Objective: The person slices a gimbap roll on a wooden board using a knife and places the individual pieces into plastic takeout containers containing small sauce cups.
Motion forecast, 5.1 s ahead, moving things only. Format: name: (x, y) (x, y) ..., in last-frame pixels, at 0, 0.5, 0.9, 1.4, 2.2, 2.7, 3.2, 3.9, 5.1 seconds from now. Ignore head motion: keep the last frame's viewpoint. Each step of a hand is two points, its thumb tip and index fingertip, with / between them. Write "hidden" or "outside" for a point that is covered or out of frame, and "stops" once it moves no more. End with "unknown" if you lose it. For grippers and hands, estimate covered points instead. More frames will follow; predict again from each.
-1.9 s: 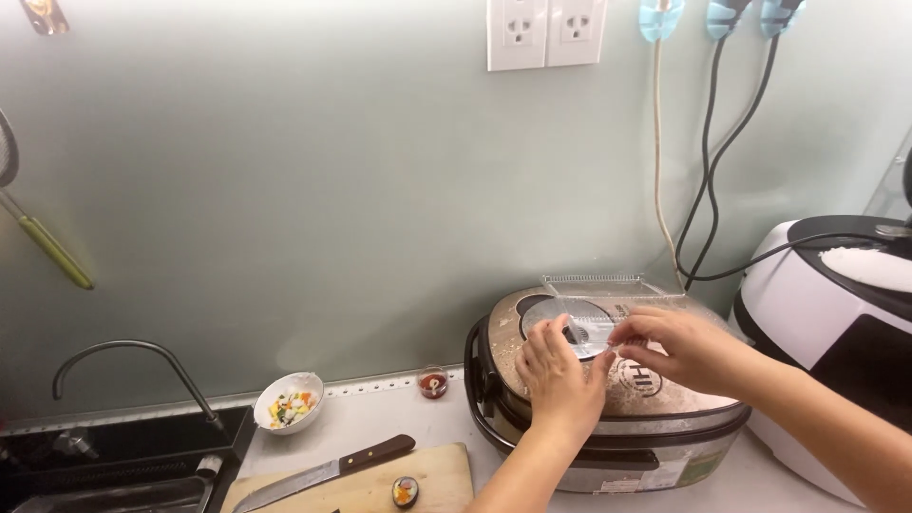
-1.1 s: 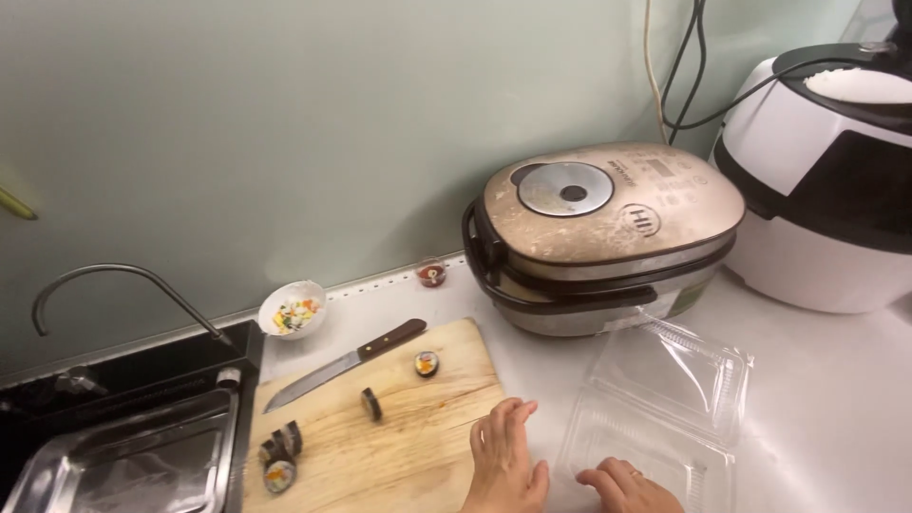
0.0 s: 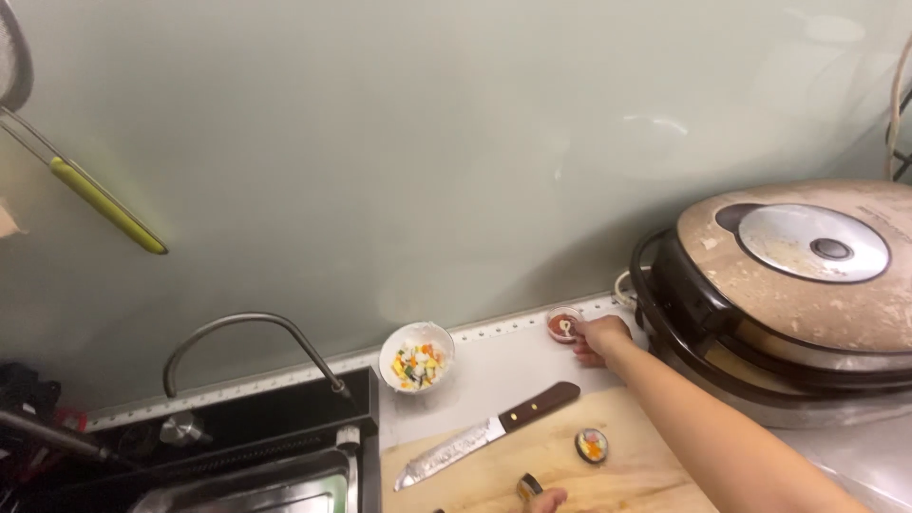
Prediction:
small cup of red sauce: (564, 326) outside outside outside stops
gimbap slice: (530, 487) (530, 487) (530, 487) (530, 487) (570, 512) outside outside outside hidden
left hand: (563, 488)/(563, 476) outside outside outside outside outside outside outside outside
right hand: (574, 325)/(577, 337) outside outside outside/(810, 512) outside/(561, 483) outside/(597, 475) outside outside outside/(408, 489)

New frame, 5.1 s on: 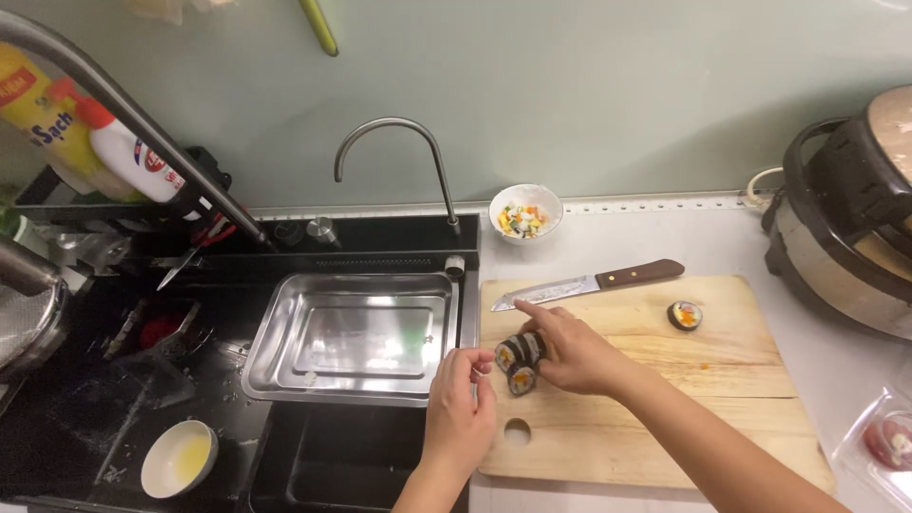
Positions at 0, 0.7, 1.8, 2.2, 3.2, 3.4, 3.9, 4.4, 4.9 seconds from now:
gimbap slice: (536, 343) (588, 382) outside outside hidden hidden hidden outside outside
gimbap slice: (520, 349) (520, 349) (520, 349) (520, 349) (520, 348) (536, 360) (544, 361) (614, 392) (668, 399)
left hand: (482, 378)/(487, 359) (575, 405)/(571, 384) outside outside (468, 362)/(465, 346) (483, 363)/(481, 345) (503, 373)/(502, 358) (597, 416)/(592, 380) (659, 412)/(649, 387)
right hand: (542, 366)/(517, 301) (601, 405)/(608, 340) outside outside (536, 350)/(503, 315) (556, 369)/(538, 317) (552, 378)/(530, 322) (627, 417)/(629, 355) (687, 421)/(725, 368)

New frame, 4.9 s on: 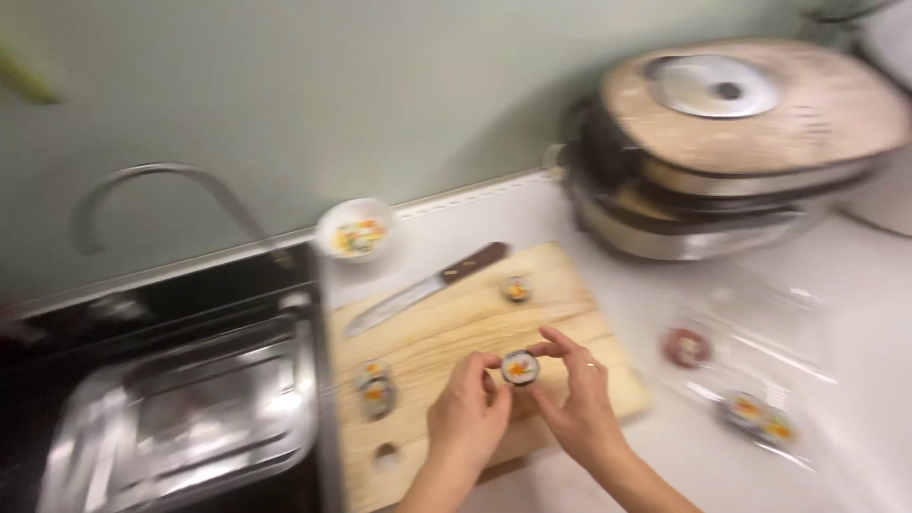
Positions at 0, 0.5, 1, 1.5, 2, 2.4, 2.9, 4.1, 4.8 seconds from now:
gimbap slice: (520, 369) (744, 396) (734, 400) (716, 399) stops
gimbap slice: (376, 398) (376, 398) (376, 398) (376, 398) (379, 394) (376, 400) (584, 379) (704, 390) (699, 390)
left hand: (507, 388)/(495, 367) (730, 402)/(719, 382) (726, 413)/(703, 384) (702, 422)/(660, 373) (367, 401)/(357, 382) (366, 423)/(355, 414) (564, 391)/(565, 366) (698, 416)/(668, 371) (332, 404)/(333, 383)
right hand: (530, 387)/(546, 331) (754, 420)/(785, 379) (767, 412)/(762, 375) (758, 427)/(756, 388) (516, 396)/(502, 362) (389, 397)/(338, 360) (593, 404)/(622, 334) (740, 400)/(750, 360) (407, 403)/(394, 366)

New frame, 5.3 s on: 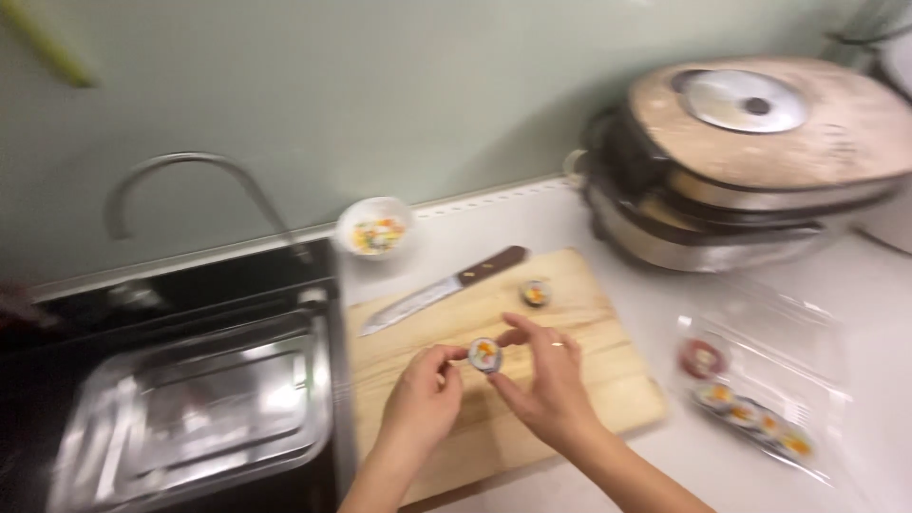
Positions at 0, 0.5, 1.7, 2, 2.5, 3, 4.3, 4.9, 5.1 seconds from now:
gimbap slice: (714, 396) (714, 396) (696, 388) (697, 389) (698, 389) (702, 390) (717, 404) stops
gimbap slice: (484, 355) (705, 386) hidden hidden hidden hidden (713, 392) stops
gimbap slice: (534, 294) (534, 294) (534, 294) (534, 294) (534, 294) (534, 294) (647, 332) (712, 374) (714, 371)
left hand: (455, 367)/(464, 354) (682, 399)/(684, 382) (717, 398)/(683, 381) (717, 405)/(682, 380) (715, 405)/(683, 374) (722, 407)/(690, 382) (667, 346)/(653, 301) (716, 388)/(724, 330) (717, 385)/(727, 329)
right hand: (496, 379)/(508, 319) (720, 406)/(750, 374) (750, 417)/(759, 367) (734, 415)/(751, 363) (741, 418)/(759, 369) (743, 421)/(763, 381) (841, 392)/(840, 378) (747, 414)/(752, 391) (753, 414)/(762, 396)

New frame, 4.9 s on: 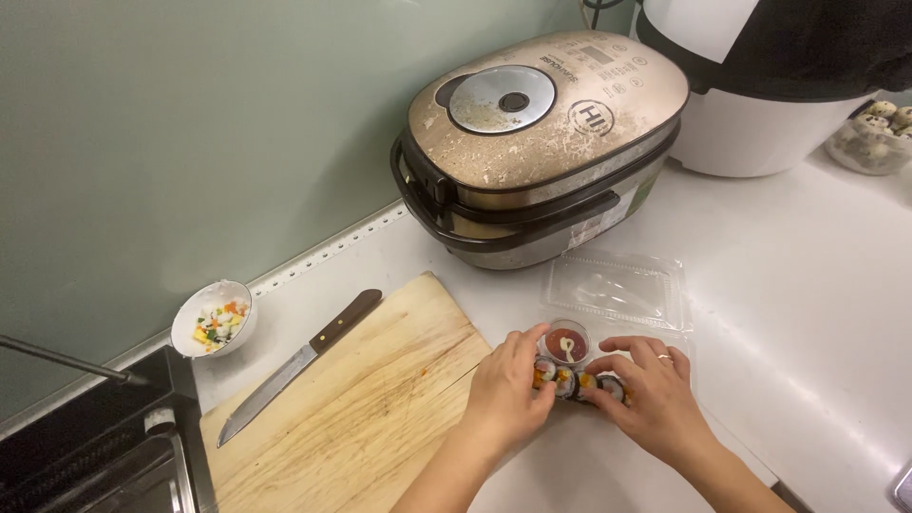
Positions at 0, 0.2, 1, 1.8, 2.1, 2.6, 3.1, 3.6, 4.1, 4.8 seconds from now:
clear plastic clamshell container: (616, 336) (616, 336) (616, 336) (616, 336) (616, 336) (616, 336) (617, 338) (628, 337) outside outside
small cup of red sauce: (566, 343) (566, 343) (566, 343) (566, 343) (566, 343) (566, 343) (566, 343) (582, 355) (896, 362) outside
gimbap slice: (645, 401) (645, 401) (645, 401) (645, 401) (645, 401) (645, 401) (645, 401) (683, 409) outside outside
gimbap slice: (610, 388) (610, 388) (610, 388) (610, 388) (610, 388) (610, 388) (610, 388) (652, 404) outside outside
gimbap slice: (586, 385) (586, 385) (586, 385) (586, 385) (586, 385) (586, 385) (586, 385) (629, 401) outside outside
gimbap slice: (564, 382) (564, 382) (564, 382) (564, 382) (564, 382) (564, 382) (564, 382) (606, 394) outside outside
gimbap slice: (561, 382) (561, 382) (561, 382) (561, 382) (561, 382) (561, 382) (570, 388) (578, 393) (855, 405) outside
gimbap slice: (543, 372) (543, 368) (548, 349) (617, 357) (608, 361) (606, 354) (605, 357) (621, 362) outside outside
left hand: (548, 385)/(541, 325) (548, 382)/(542, 325) (556, 359)/(545, 304) (602, 357)/(627, 319) (568, 328)/(569, 297) (563, 344)/(542, 307) (602, 359)/(537, 300) (556, 329)/(519, 319) (793, 308)/(742, 289) outside
right hand: (588, 396)/(589, 372) (594, 394)/(599, 374) (580, 397)/(593, 384) (643, 372)/(636, 355) (623, 372)/(629, 360) (622, 358)/(616, 343) (679, 340)/(691, 320) (696, 353)/(704, 322) outside unknown

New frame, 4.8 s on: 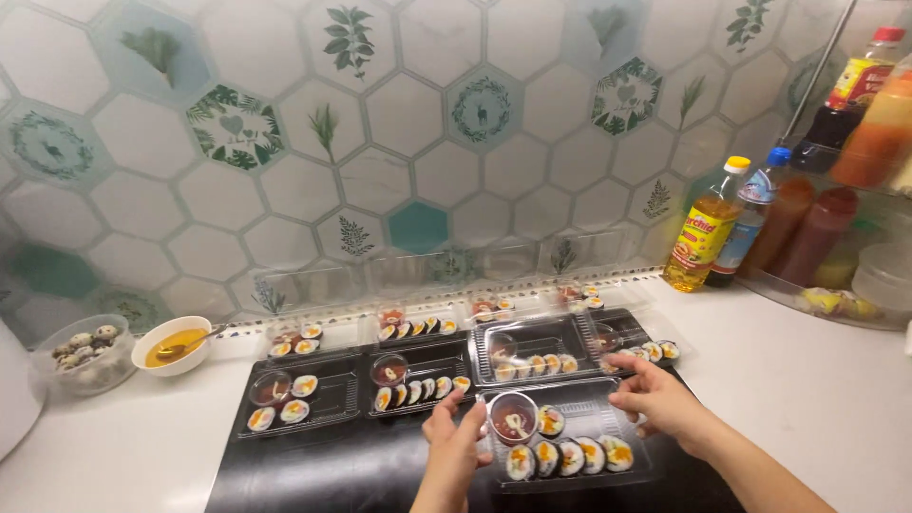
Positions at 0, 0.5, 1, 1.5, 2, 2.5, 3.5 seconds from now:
clear plastic clamshell container: (553, 399) (600, 451) (595, 480) (589, 472) (574, 451) (576, 437) (568, 409)
small cup of red sauce: (513, 419) (573, 474) outside (560, 499) (541, 479) (535, 436) (532, 402)
gimbap slice: (616, 453) (671, 502) outside outside (638, 512) (622, 462) (610, 426)
gimbap slice: (590, 455) (649, 510) outside outside outside (602, 468) (592, 432)
gimbap slice: (569, 456) outside outside outside outside (585, 479) (576, 442)
gimbap slice: (546, 457) outside outside outside outside (564, 481) (557, 444)
gimbap slice: (520, 462) outside outside outside outside (545, 481) (540, 441)
gimbap slice: (550, 422) (606, 471) (597, 510) (593, 497) (575, 479) (564, 437) (558, 403)
left hand: (477, 403)/(457, 391) (542, 450)/(515, 443) (526, 406)/(517, 386) (519, 378)/(521, 365) (520, 365)/(517, 352) (521, 377)/(517, 362) (522, 384)/(512, 360)
right hand: (607, 396)/(606, 363) (656, 442)/(651, 410) (649, 477)/(638, 445) (644, 468)/(632, 444) (624, 450)/(612, 429) (610, 410)/(614, 390) (602, 381)/(608, 381)

